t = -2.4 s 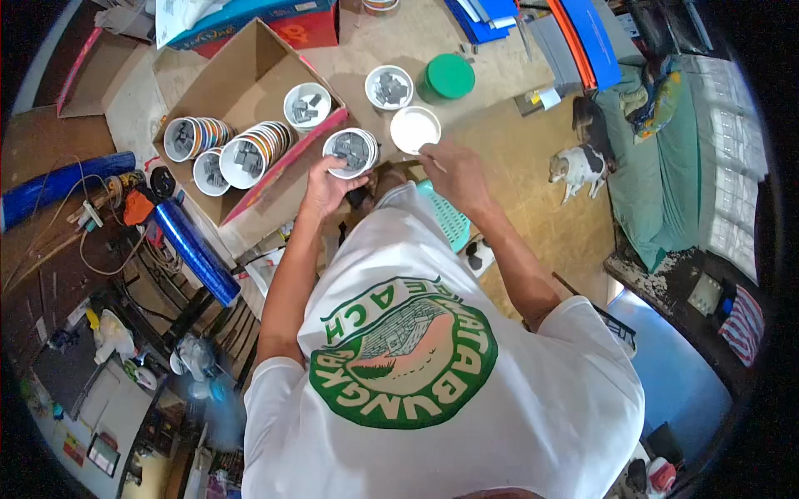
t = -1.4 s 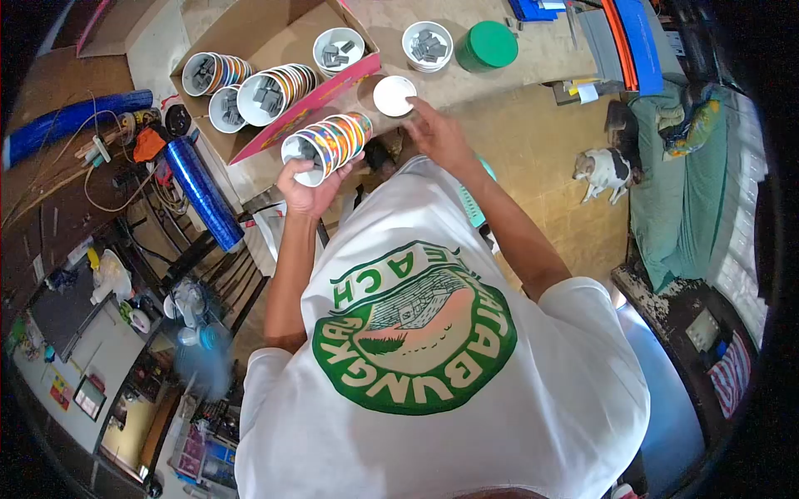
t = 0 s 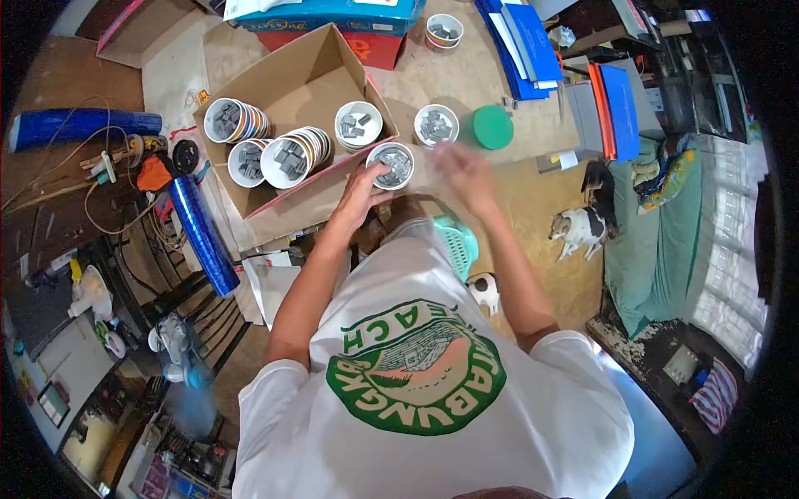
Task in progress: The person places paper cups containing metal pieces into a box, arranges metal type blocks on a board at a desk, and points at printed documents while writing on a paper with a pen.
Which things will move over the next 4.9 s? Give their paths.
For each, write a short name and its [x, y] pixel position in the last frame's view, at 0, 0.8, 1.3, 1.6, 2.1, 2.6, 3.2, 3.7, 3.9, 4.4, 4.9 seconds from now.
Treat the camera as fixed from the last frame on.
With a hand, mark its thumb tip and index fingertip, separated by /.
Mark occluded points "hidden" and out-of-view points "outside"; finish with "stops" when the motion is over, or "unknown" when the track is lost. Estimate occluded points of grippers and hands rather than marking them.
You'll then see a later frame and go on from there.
tall stack of colorful paper cups with metal pieces: [390, 167] [403, 188] stops
short stack of colorful paper cups with metal pieces: [443, 32] [448, 30] [401, 64] [320, 104] [305, 128] [305, 128] [305, 128] [305, 128] hidden hidden hidden
stack of orange-patterned paper cups with metal pieces: [436, 126] [436, 126] [436, 126] [436, 126] [436, 126] [465, 144] [478, 109] [335, 81] [321, 99] [316, 103] [287, 122]
left hand: [385, 166]/[394, 162] [348, 192]/[358, 186] [366, 207]/[372, 201] [376, 217]/[375, 208] [351, 237]/[356, 228] [424, 213]/[430, 215] [420, 206]/[425, 201] [385, 217]/[387, 211] [372, 228]/[375, 221] [374, 222]/[377, 212] [405, 190]/[411, 182]
right hand: [440, 155]/[437, 150] [439, 47]/[452, 18] [410, 92]/[417, 28] [333, 120]/[330, 85] [395, 84]/[394, 74] [473, 141]/[457, 135] [503, 99]/[478, 93] [357, 77]/[347, 74] [336, 94]/[329, 92] [301, 97]/[296, 100] [426, 145]/[436, 160]

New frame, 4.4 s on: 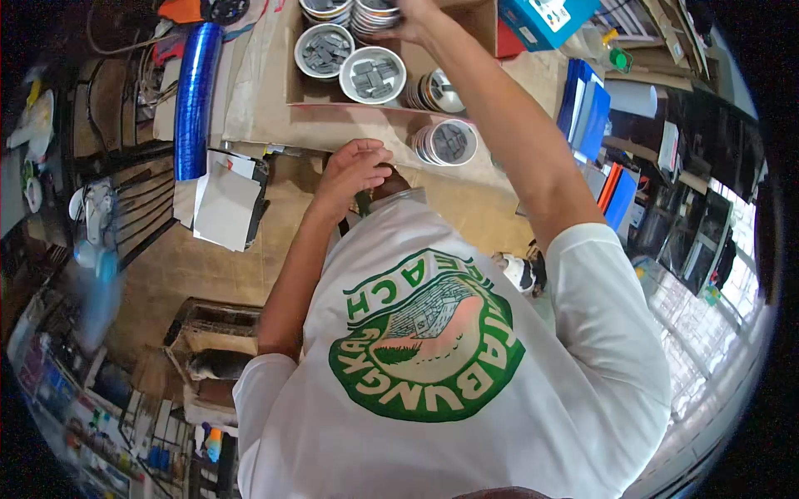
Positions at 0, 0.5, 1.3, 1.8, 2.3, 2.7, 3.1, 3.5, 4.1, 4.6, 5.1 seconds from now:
tall stack of colorful paper cups with metal pieces: [446, 142] [435, 140] [514, 172] [434, 31] [439, 28] [446, 46] [475, 157] [420, 210] [410, 178] [436, 169] [463, 156]
stack of orange-patterned paper cups with metal pieces: [377, 15] [414, 8] stops
stack of paper cups with a few metal pieces on top: [437, 91] [437, 91] [437, 91] [437, 91] [437, 91] [437, 91] [437, 91] [443, 98] [443, 71] [453, 55] [469, 30]
left hand: [378, 155]/[381, 147] [420, 142]/[421, 137] [499, 177]/[480, 115] [431, 11]/[436, 18] [433, 12]/[437, 19] [407, 50]/[420, 33] [298, 185]/[325, 90] [230, 248]/[280, 144] [240, 235]/[280, 156] [265, 213]/[309, 135] [286, 213]/[329, 127]
right hand: [369, 1]/[358, 1] [493, 122]/[486, 137] [511, 189]/[504, 141] [433, 29]/[414, 26] [443, 27]/[423, 26] [430, 71]/[439, 33] [420, 167]/[420, 69] [444, 91]/[421, 81] [430, 55]/[427, 52] [439, 19]/[439, 20] [394, 56]/[399, 60]

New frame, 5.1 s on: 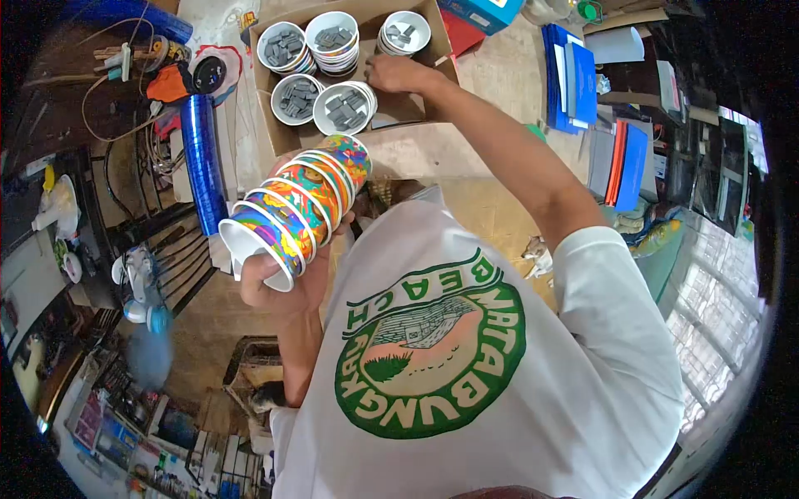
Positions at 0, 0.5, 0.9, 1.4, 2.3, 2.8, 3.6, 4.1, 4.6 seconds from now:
tall stack of colorful paper cups with metal pieces: [297, 210] [282, 220] [292, 213] [329, 182] [311, 206] [364, 134] [384, 75] stops
tall stack of white-rimmed paper cups with metal pieces: [345, 107] [356, 101] [349, 104] [337, 108] [334, 81] [325, 84] stops
left hand: [261, 256]/[289, 174] [254, 269]/[265, 179] [260, 259]/[280, 170] [306, 225]/[324, 135] [286, 254]/[304, 161] [361, 163]/[365, 87] [377, 85]/[382, 83] [384, 90]/[389, 90] [386, 91]/[396, 87]
right hand: [363, 74]/[371, 75] [352, 62]/[339, 82] [343, 73]/[329, 93] [366, 95]/[354, 105] [332, 67]/[349, 94] [428, 68]/[403, 94] [406, 57]/[389, 58] [407, 40]/[388, 44] [401, 54]/[392, 61]

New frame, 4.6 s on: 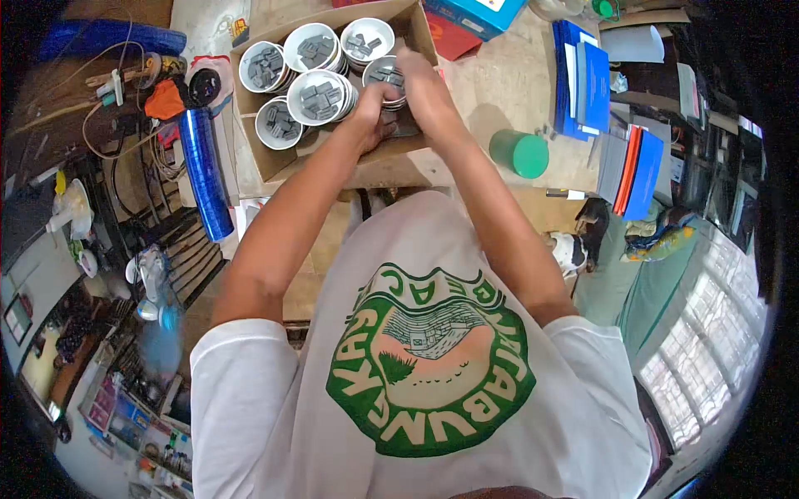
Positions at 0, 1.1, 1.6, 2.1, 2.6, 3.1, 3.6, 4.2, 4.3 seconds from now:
tall stack of colorful paper cups with metal pieces: [386, 82] [408, 57] stops
green plastic canister: [519, 153] [509, 144] [406, 93] [374, 87] [393, 105] stops
open pink cardboard box: [337, 85] [337, 85] [333, 91] [333, 86] [356, 78] [358, 82] [347, 80] [382, 72] [382, 72]
left hand: [392, 92]/[402, 88] [382, 158]/[370, 135] [370, 152]/[367, 132] [373, 149]/[369, 136] [373, 134]/[379, 119] [364, 143]/[366, 128] [358, 155]/[357, 135] [516, 161]/[528, 149] [520, 162]/[531, 158]
right hand: [403, 56]/[396, 61] [501, 156]/[535, 126] [410, 119]/[437, 45] [374, 114]/[389, 63] [457, 156]/[457, 138] [531, 158]/[538, 148] [508, 144]/[511, 127] [559, 172]/[554, 167] [559, 200]/[554, 196]

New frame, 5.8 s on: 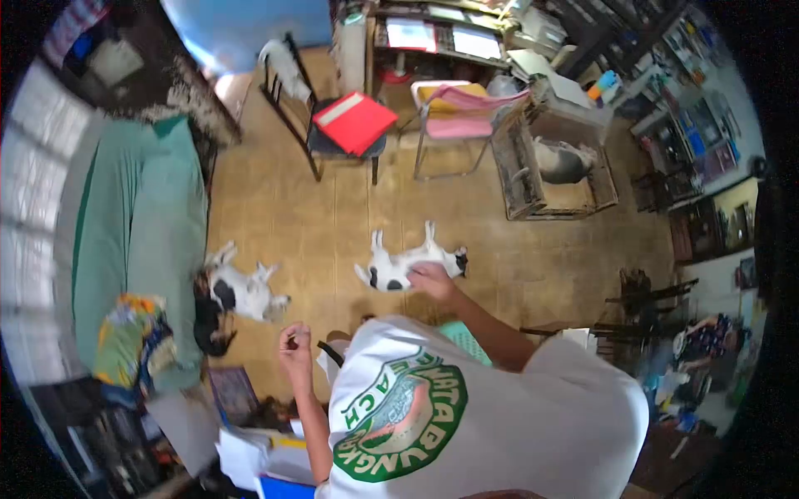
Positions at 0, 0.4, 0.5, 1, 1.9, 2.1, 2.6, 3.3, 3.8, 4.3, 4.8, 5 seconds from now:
small metal type piece: [292, 342] [299, 228] hidden hidden hidden hidden hidden hidden hidden hidden outside outside
pink folding chair with yellow cushion: [459, 116] [459, 116] [459, 116] [459, 116] [463, 92] [458, 91] [453, 100] [460, 92] [459, 45] hidden hidden hidden
left hand: [304, 330]/[301, 327] [310, 225]/[313, 216] [311, 190]/[314, 185] [392, 77]/[396, 75] [467, 83]/[467, 75] [450, 79]/[450, 71] [448, 98]/[444, 97] [488, 105]/[486, 108] [467, 41]/[465, 43] outside [450, 2]/outside [447, 7]/[448, 1]
right hand: [410, 282]/[409, 274] [459, 353]/[460, 351] [430, 292]/[429, 295] [409, 262]/[405, 266] [558, 136]/[557, 138] [563, 140]/[560, 141] [587, 97]/[585, 98] [570, 51]/[568, 52] outside outside outside [449, 3]/[447, 2]

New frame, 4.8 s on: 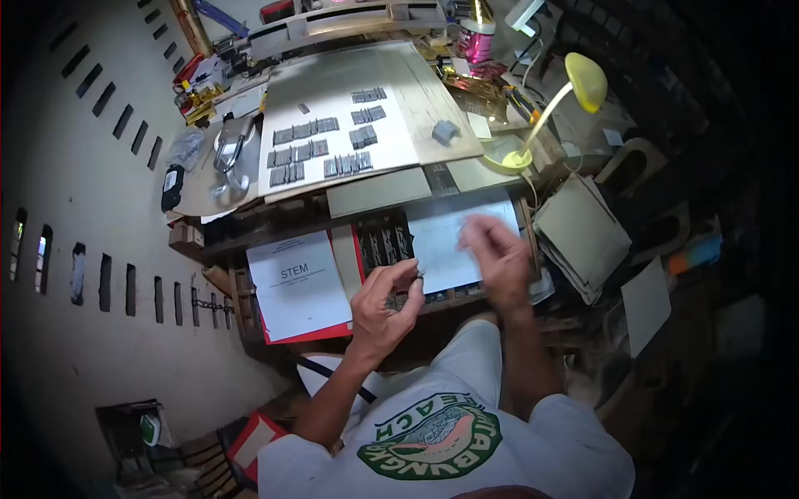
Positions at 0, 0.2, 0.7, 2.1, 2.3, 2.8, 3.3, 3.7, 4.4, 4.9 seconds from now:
small metal type piece: [418, 274] [446, 277] [524, 283] hidden hidden hidden hidden hidden hidden hidden
single gray metal type block: hidden hidden hidden hidden hidden hidden [433, 121] [442, 168] [431, 192] [423, 202]
left hand: [419, 288]/[418, 265] [407, 348]/[406, 331] [464, 298]/[471, 264] [445, 233]/[457, 201] [443, 234]/[454, 202] [435, 148]/[439, 105] [438, 136]/[437, 103] [451, 179]/[449, 152] [433, 205]/[427, 191] [430, 218]/[416, 206]
right hand: [468, 232]/[463, 218] [413, 340]/[404, 325] [527, 293]/[532, 272] [470, 143]/[461, 98] [464, 142]/[448, 95] [467, 147]/[452, 96] [479, 148]/[477, 100] [476, 148]/[472, 97] [469, 147]/[458, 101] [450, 139]/[427, 96]

